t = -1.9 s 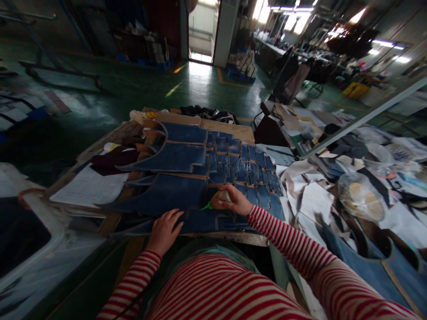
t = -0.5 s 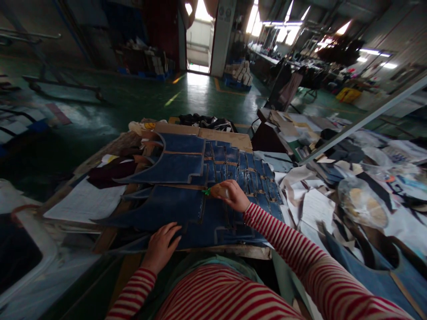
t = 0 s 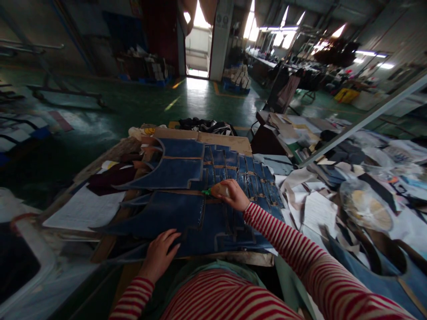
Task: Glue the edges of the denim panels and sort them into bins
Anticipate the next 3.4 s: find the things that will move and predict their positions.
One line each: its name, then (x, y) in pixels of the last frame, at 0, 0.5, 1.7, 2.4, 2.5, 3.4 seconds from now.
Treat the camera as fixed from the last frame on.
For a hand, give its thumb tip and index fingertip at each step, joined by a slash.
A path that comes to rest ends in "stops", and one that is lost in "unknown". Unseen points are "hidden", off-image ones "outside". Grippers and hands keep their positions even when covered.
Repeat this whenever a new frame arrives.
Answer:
glue squeeze bottle with green nozzle: (217, 190) (218, 177) (217, 168) (214, 174) (214, 170) (214, 159)
left hand: (177, 243)/(181, 235) (177, 244)/(181, 236) (172, 234)/(176, 230) stops
right hand: (220, 196)/(220, 184) (218, 182)/(219, 171) (218, 171)/(219, 162) (215, 179)/(215, 168) (214, 175)/(215, 165) (213, 162)/(215, 153)

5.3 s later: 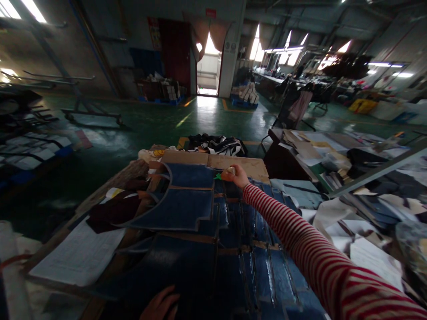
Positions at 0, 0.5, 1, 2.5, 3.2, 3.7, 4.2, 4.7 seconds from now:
glue squeeze bottle with green nozzle: (227, 175) (225, 167) (225, 178) (225, 196) (228, 197) (242, 232) outside outside
right hand: (226, 173)/(229, 167) (224, 167)/(228, 161) (224, 174)/(226, 170) (224, 198)/(225, 189) (228, 199)/(228, 188) (248, 225)/(243, 219) outside outside

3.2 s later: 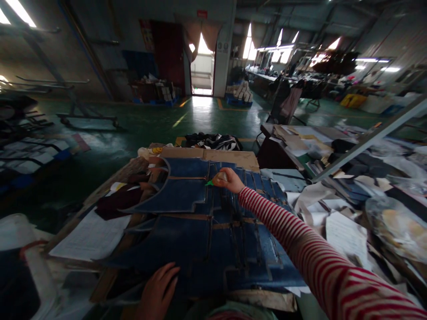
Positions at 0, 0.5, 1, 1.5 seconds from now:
glue squeeze bottle with green nozzle: (219, 180) (230, 204) (238, 305) outside
left hand: (176, 280)/(179, 269) (172, 310)/(178, 296) (234, 314)/(229, 279) outside/(266, 305)
right hand: (219, 181)/(219, 172) (234, 198)/(231, 196) (240, 290)/(226, 294) outside/(271, 307)

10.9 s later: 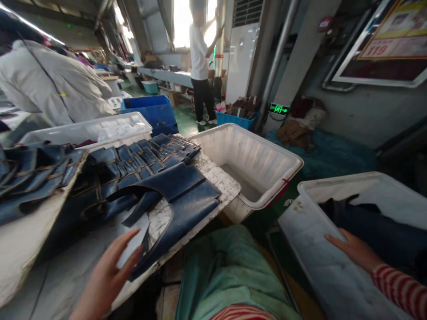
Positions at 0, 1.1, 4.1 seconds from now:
white plastic bin: (364, 244) (414, 296) (338, 223)
blue denim panel with curved cutout: (380, 233) (380, 233) (197, 196)
right hand: (329, 234)/(328, 234) (328, 234)/(328, 231) (207, 185)/(209, 175)

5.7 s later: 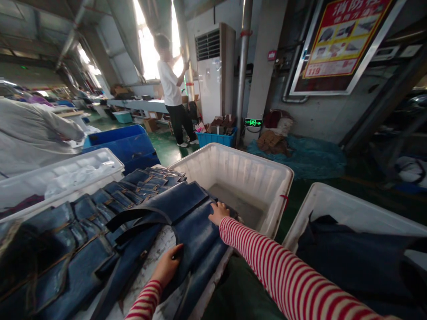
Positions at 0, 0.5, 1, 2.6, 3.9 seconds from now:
blue denim panel with curved cutout: (199, 236) (201, 238) (204, 235) (204, 254) hidden
blue denim panel with curved cutout: (360, 258) (360, 258) (360, 258) (367, 281) (185, 251)
left hand: (177, 258)/(182, 245) (183, 262)/(185, 250) (205, 276)/(202, 255) outside/(214, 302) (179, 266)/(180, 262)
right hand: (210, 216)/(211, 205) (209, 217)/(207, 207) (209, 217)/(209, 206) (409, 313)/(413, 309) (185, 234)/(178, 231)

